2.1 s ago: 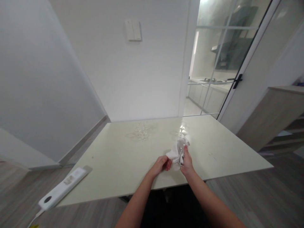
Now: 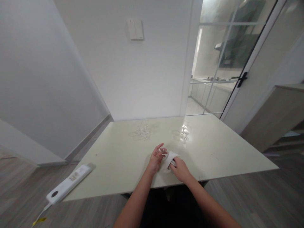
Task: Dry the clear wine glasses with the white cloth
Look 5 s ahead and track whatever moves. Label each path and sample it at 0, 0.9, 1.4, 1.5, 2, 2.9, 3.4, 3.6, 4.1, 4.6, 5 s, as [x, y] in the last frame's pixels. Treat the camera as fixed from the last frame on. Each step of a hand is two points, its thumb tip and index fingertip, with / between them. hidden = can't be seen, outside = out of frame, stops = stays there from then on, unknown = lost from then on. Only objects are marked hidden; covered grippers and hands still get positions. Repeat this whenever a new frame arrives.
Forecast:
white cloth: [171, 159] [168, 167] [166, 168] [167, 169] [174, 163] [170, 157] [171, 157] [171, 157] [190, 163] [216, 163] [224, 160]
clear wine glass: [163, 153] [163, 152] [157, 151] [160, 154] [158, 158] [166, 157] [168, 158] [168, 158] [166, 153] [188, 138] [191, 136]
left hand: [162, 153]/[162, 145] [157, 151]/[163, 145] [157, 150]/[155, 142] [163, 154]/[159, 143] [166, 160]/[156, 149] [168, 158]/[167, 152] [168, 158]/[167, 151] [168, 159]/[167, 152] [173, 156]/[166, 146] [194, 142]/[186, 135] [196, 141]/[187, 135]
right hand: [169, 164]/[167, 161] [173, 155]/[169, 156] [170, 156]/[165, 156] [169, 158]/[165, 157] [178, 155]/[176, 153] [168, 164]/[166, 160] [169, 165]/[166, 155] [169, 165]/[165, 162] [197, 157]/[194, 155] [230, 160]/[225, 157] [233, 162]/[235, 158]

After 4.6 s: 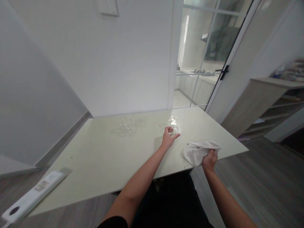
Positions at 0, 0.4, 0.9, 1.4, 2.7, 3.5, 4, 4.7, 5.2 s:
white cloth: [199, 152] [207, 149] [206, 148] [206, 148] [156, 135] [153, 136] [152, 139] [152, 136] [152, 140]
clear wine glass: hidden hidden hidden hidden [130, 130] [135, 130] [146, 135] [146, 135] [148, 138]
left hand: [180, 135]/[172, 128] [182, 134]/[174, 128] [177, 136]/[173, 133] [176, 136]/[173, 134] [134, 133]/[128, 131] [138, 134]/[136, 132] [143, 139]/[143, 136] [136, 132]/[141, 135] [141, 136]/[143, 136]
right hand: [211, 148]/[207, 146] [214, 150]/[215, 146] [212, 149]/[214, 145] [211, 149]/[212, 145] [154, 135]/[154, 134] [151, 136]/[151, 132] [152, 132]/[153, 131] [149, 134]/[151, 132] [152, 131]/[151, 133]

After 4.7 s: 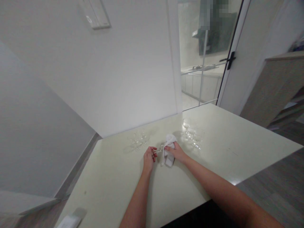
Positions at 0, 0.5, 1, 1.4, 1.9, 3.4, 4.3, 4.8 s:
white cloth: [170, 149] [171, 153] [172, 155] [172, 158] [173, 156] [168, 153] [171, 157] [169, 151]
left hand: [151, 147]/[157, 150] [158, 152]/[160, 151] [154, 149]/[157, 150] [151, 150]/[153, 149] [155, 150]/[156, 150] [152, 148]/[156, 149] [156, 150]/[160, 152] [151, 149]/[154, 149]
right hand: [166, 147]/[167, 143] [169, 143]/[168, 145] [172, 141]/[168, 148] [165, 152]/[165, 147] [169, 143]/[168, 148] [167, 153]/[166, 150] [167, 147]/[167, 146] [175, 143]/[166, 145]

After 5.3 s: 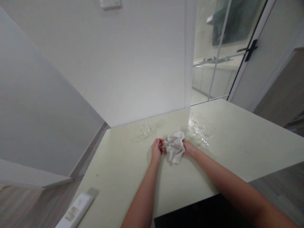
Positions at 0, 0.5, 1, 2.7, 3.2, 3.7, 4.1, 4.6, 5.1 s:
white cloth: [176, 148] [179, 152] [180, 154] [182, 156] [183, 157] [181, 150] [180, 145] [178, 158] [179, 158]
clear wine glass: [171, 144] [173, 146] [173, 148] [174, 151] [174, 149] [173, 141] [174, 145] [167, 142] [167, 141]
left hand: [159, 139]/[163, 141] [161, 139]/[165, 142] [161, 141]/[165, 143] [161, 144]/[166, 146] [160, 141]/[164, 144] [165, 141]/[166, 143] [167, 142]/[168, 144] [167, 143]/[166, 138] [171, 146]/[168, 138]
right hand: [175, 143]/[173, 139] [174, 143]/[174, 142] [174, 150]/[173, 143] [174, 150]/[171, 146] [175, 154]/[169, 146] unknown

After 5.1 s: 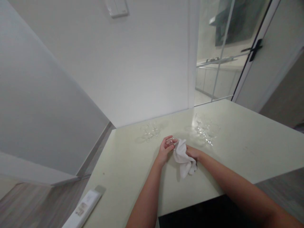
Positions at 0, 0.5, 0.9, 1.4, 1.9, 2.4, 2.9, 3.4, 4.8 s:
white cloth: [183, 158] [184, 157] [179, 151] [182, 146] [181, 151] [180, 162] [184, 162] [183, 162] [183, 145]
clear wine glass: [171, 141] [171, 141] [163, 139] [171, 144] [160, 141] [181, 126] [188, 122] [185, 129] [185, 129]
left hand: [175, 146]/[172, 138] [174, 145]/[172, 137] [165, 139]/[162, 134] [176, 146]/[166, 135] [166, 142]/[153, 134] [188, 129]/[180, 121] [196, 125]/[187, 116] [193, 125]/[185, 117] [170, 149]/[171, 140]
right hand: [178, 153]/[174, 151] [178, 151]/[175, 150] [180, 142]/[176, 138] [181, 138]/[176, 136] [180, 142]/[176, 142] [176, 158]/[171, 156] [175, 156]/[169, 158] [175, 156]/[168, 155] [176, 141]/[174, 134]

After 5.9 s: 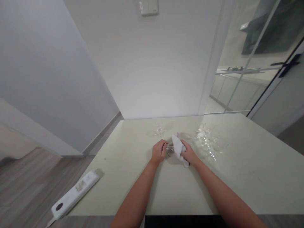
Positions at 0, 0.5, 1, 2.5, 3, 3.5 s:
white cloth: [178, 148] [178, 146] [176, 148] [182, 153] [183, 154] [180, 153]
clear wine glass: [172, 148] [173, 146] [171, 148] [179, 149] [179, 151] [175, 151]
left hand: [166, 145]/[168, 145] [164, 141]/[166, 143] [166, 141]/[168, 144] [172, 145]/[166, 146] [173, 147]/[166, 147] [171, 143]/[166, 146]
right hand: [179, 152]/[177, 144] [178, 150]/[178, 140] [175, 154]/[175, 144] [179, 150]/[176, 146] [178, 151]/[177, 149] [176, 154]/[174, 149]

